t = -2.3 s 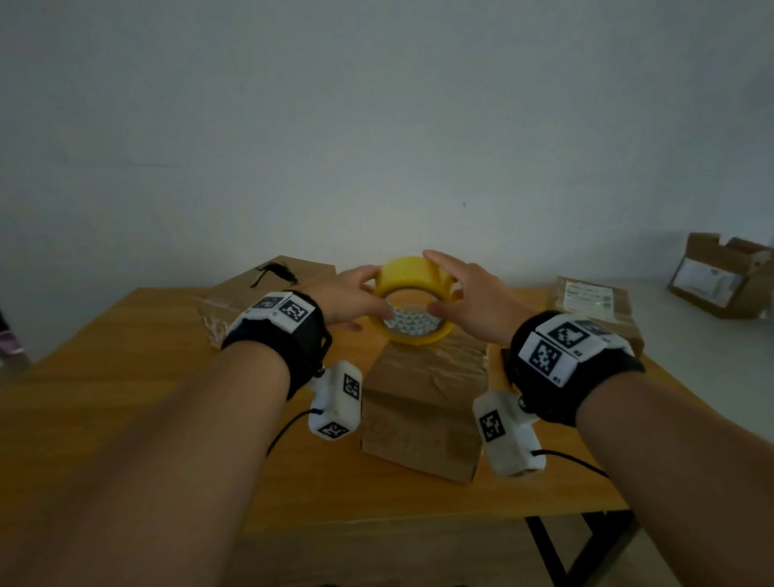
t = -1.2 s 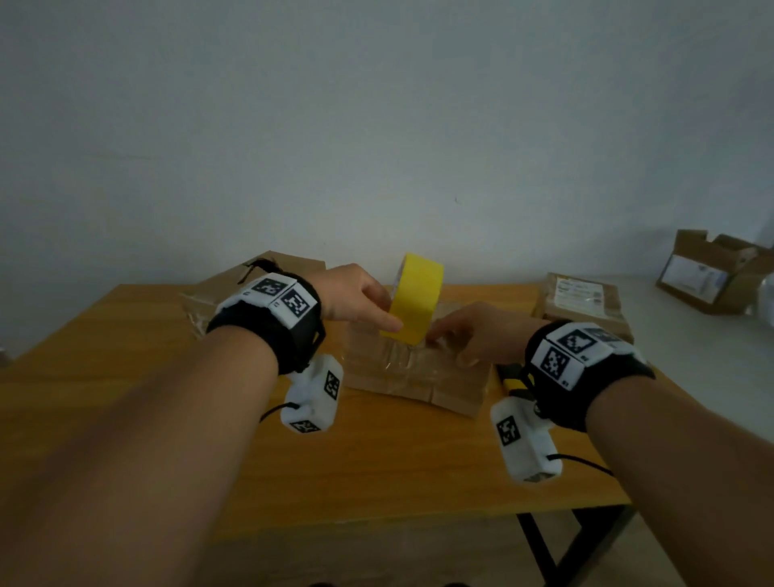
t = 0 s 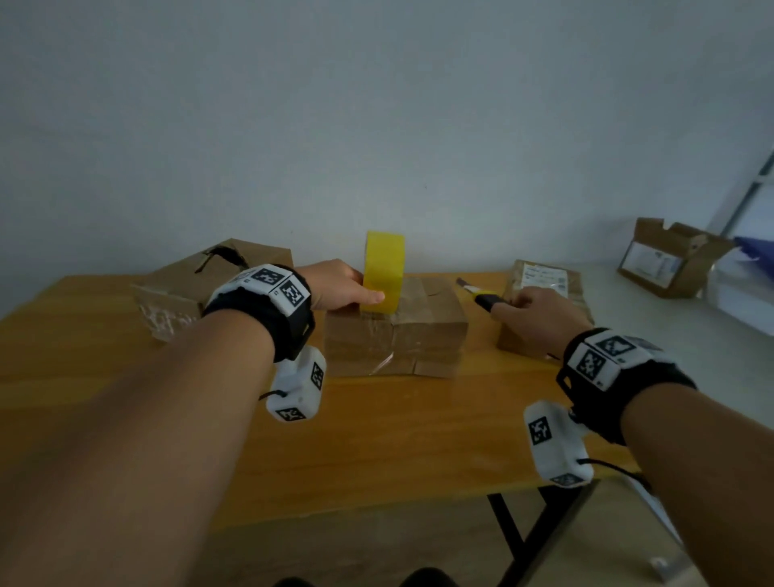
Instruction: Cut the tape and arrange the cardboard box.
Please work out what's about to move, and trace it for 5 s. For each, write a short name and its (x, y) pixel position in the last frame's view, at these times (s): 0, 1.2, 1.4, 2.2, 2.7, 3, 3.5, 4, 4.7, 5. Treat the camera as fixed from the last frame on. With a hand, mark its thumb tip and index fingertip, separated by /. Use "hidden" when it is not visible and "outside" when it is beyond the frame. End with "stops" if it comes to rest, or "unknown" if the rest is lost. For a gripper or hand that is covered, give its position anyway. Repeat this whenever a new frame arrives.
yellow tape roll: (383, 272) (383, 273) (377, 269) (363, 230) (370, 253) (382, 262) (416, 266) (453, 230) (457, 244) (446, 296)
plain taped cardboard box: (397, 329) (397, 329) (397, 329) (397, 329) (397, 329) (397, 329) (397, 329) (367, 306) (358, 281) (349, 304)
black and yellow utility knife: (490, 301) (429, 327) (453, 328) (486, 360) (468, 342) stops
left hand: (387, 296)/(371, 302) (388, 293)/(373, 301) (377, 288)/(370, 293) (359, 262)/(363, 248) (351, 276)/(358, 257) (354, 269)/(361, 244) (322, 308)/(330, 269) (318, 246)/(300, 274) (307, 239)/(314, 268) (309, 322)/(301, 308)
right hand: (492, 307)/(512, 321) (426, 330)/(443, 332) (451, 332)/(467, 334) (478, 332)/(479, 340) (417, 299)/(422, 258) (392, 275)/(405, 251) (426, 256)/(438, 273) (456, 234)/(457, 258) (463, 234)/(466, 245) (443, 270)/(441, 276)

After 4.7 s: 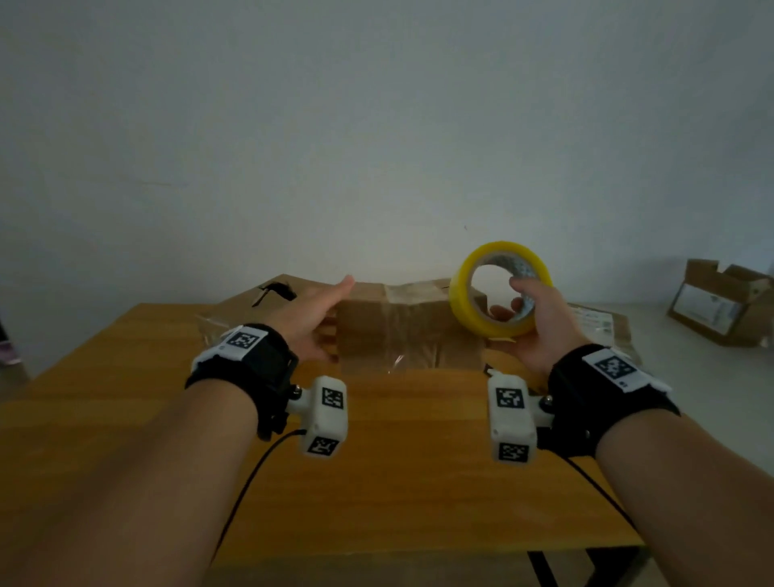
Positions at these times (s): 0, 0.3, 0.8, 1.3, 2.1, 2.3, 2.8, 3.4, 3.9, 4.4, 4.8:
yellow tape roll: (501, 289) (489, 339) (496, 356) (501, 361) (512, 323) (512, 324) (471, 294) (457, 287) (413, 300) (442, 321) (435, 322)
plain taped cardboard box: (410, 327) (398, 345) (404, 349) (403, 363) (406, 372) (409, 391) (421, 404) stops
left hand: (360, 282)/(364, 308) (355, 358)/(348, 344) (363, 387)/(347, 326) (384, 346)/(330, 330) (365, 394)/(353, 346) (367, 365)/(348, 373) (440, 269)/(437, 291) (419, 274)/(411, 275) (413, 268)/(416, 264) (427, 292)/(450, 283) (414, 289)/(441, 285)
right hand: (507, 280)/(510, 291) (487, 313)/(484, 318) (493, 330)/(480, 336) (503, 336)/(509, 358) (524, 304)/(514, 304) (524, 303)/(511, 312) (474, 298)/(491, 294) (454, 308)/(481, 294) (434, 315)/(454, 254) (468, 299)/(460, 296) (466, 301)/(455, 293)

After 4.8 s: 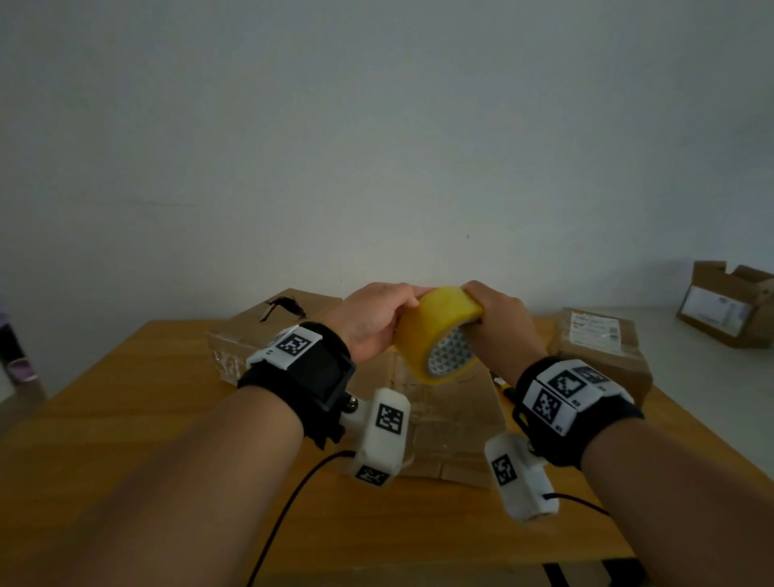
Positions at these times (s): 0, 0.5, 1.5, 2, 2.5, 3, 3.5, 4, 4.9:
yellow tape roll: (439, 334) (437, 332) (415, 316) (418, 314) (405, 326) (398, 336) (420, 335) (430, 334) (437, 344)
left hand: (417, 302)/(443, 297) (429, 290)/(444, 297) (450, 324)/(432, 313) (442, 329)/(421, 321) (438, 330)/(407, 321) (435, 324)/(428, 294) (461, 298)/(436, 288) (447, 321)/(442, 308) (445, 335)/(445, 327)
right hand: (469, 313)/(458, 305) (469, 307)/(456, 301) (450, 283)/(438, 278) (441, 287)/(436, 296) (440, 312)/(441, 315) (446, 305)/(438, 312) (447, 314)/(447, 311) (454, 312)/(453, 304) (463, 318)/(453, 307)

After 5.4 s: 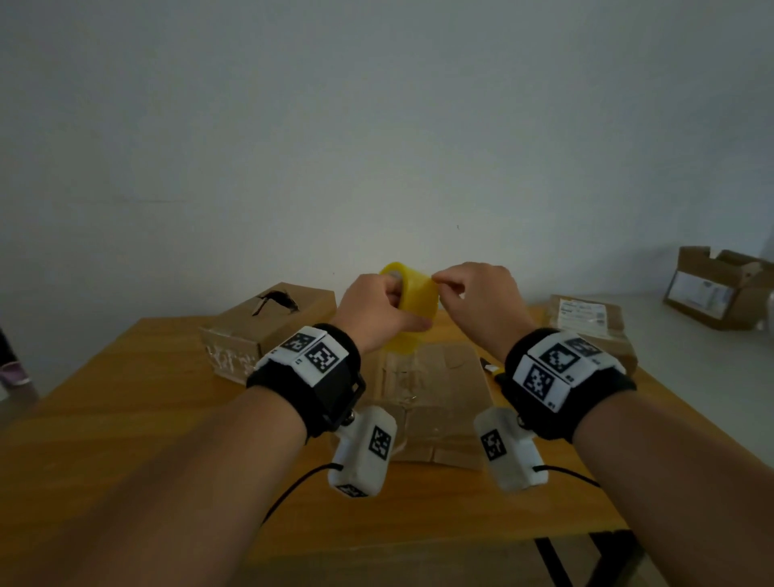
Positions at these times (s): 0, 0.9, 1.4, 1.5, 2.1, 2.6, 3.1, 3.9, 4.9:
yellow tape roll: (409, 306) (394, 307) (396, 313) (391, 311) (397, 300) (342, 326) (320, 332) (357, 350) (343, 350)
left hand: (435, 323)/(414, 311) (421, 319)/(386, 310) (439, 332)/(417, 310) (433, 328)/(409, 309) (428, 322)/(394, 299) (392, 300)/(343, 310) (369, 318)/(324, 301) (402, 334)/(371, 311) (390, 335)/(355, 314)
right hand: (443, 279)/(431, 282) (416, 293)/(420, 296) (424, 280)/(436, 280) (415, 278)/(428, 280) (454, 263)/(468, 264) (471, 283)/(473, 284) (494, 342)/(486, 337) (508, 369)/(504, 373) (433, 355)/(464, 364)

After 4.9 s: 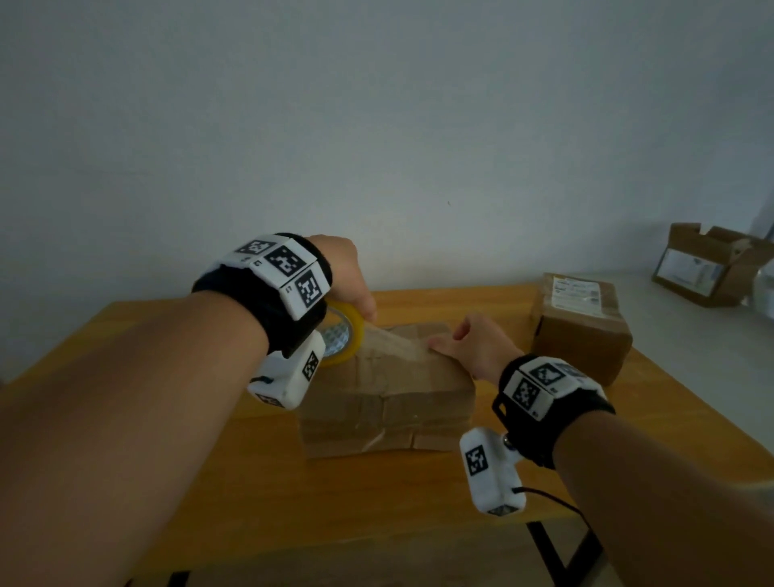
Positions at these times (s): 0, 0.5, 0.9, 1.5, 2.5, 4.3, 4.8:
yellow tape roll: (329, 333) (299, 331) (278, 332) (261, 389) (275, 397) (337, 394) (339, 405)
plain taped cardboard box: (387, 390) (387, 390) (387, 390) (387, 390) (373, 411) (410, 354) (414, 357)
left hand: (380, 316)/(342, 294) (351, 317)/(305, 287) (334, 296)/(286, 312) (312, 360)/(263, 347) (316, 361)/(279, 347) (359, 351)/(333, 360) (378, 368)/(342, 348)
right hand: (425, 336)/(459, 346) (431, 336)/(452, 368) (433, 333)/(449, 362) (436, 335)/(456, 367) (404, 417)/(375, 348) (376, 331)/(392, 341) (380, 383)/(389, 321)

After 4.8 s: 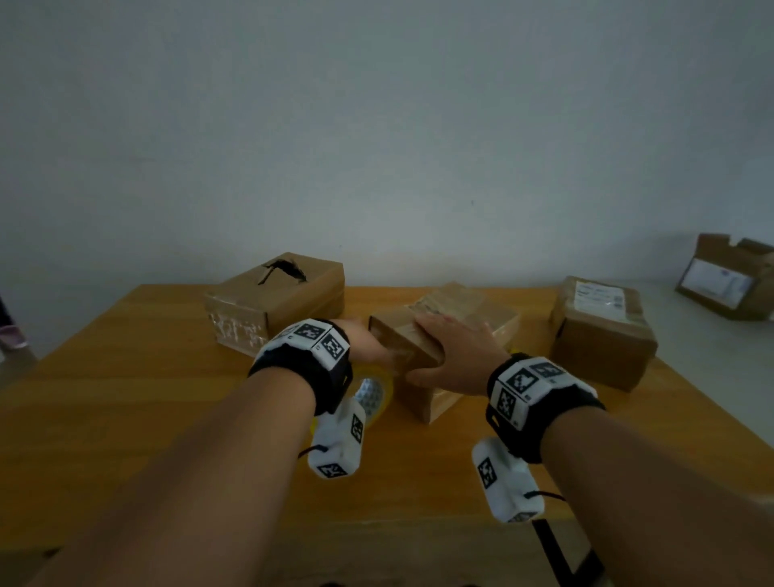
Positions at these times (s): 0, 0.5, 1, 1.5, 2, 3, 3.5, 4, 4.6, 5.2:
yellow tape roll: (360, 393) (360, 395) (358, 397) (356, 395) (355, 397) (352, 400) (345, 405) (336, 402) (355, 361) (360, 367)
plain taped cardboard box: (444, 347) (438, 359) (438, 359) (438, 359) (438, 359) (438, 359) (417, 363) (425, 354) (463, 343) (463, 343)
black and yellow utility knife: hidden hidden (522, 366) (500, 288) (426, 339) (437, 368) (410, 287) (416, 301) (527, 319) (528, 391)
left hand: (400, 360)/(365, 339) (395, 362)/(373, 375) (393, 363)/(376, 371) (383, 368)/(366, 363) (381, 364)/(362, 372) (379, 358)/(363, 350) (365, 354)/(353, 347) (372, 357)/(351, 357) (375, 330)/(369, 325) (390, 388)/(399, 371)
right hand: (402, 374)/(412, 315) (508, 356)/(524, 331) (536, 383)/(542, 374) (494, 285)/(497, 279) (432, 331)/(421, 334) (440, 354)/(442, 362) (393, 323)/(408, 321) (402, 360)/(423, 345) (518, 310)/(530, 279) (533, 380)/(538, 393)

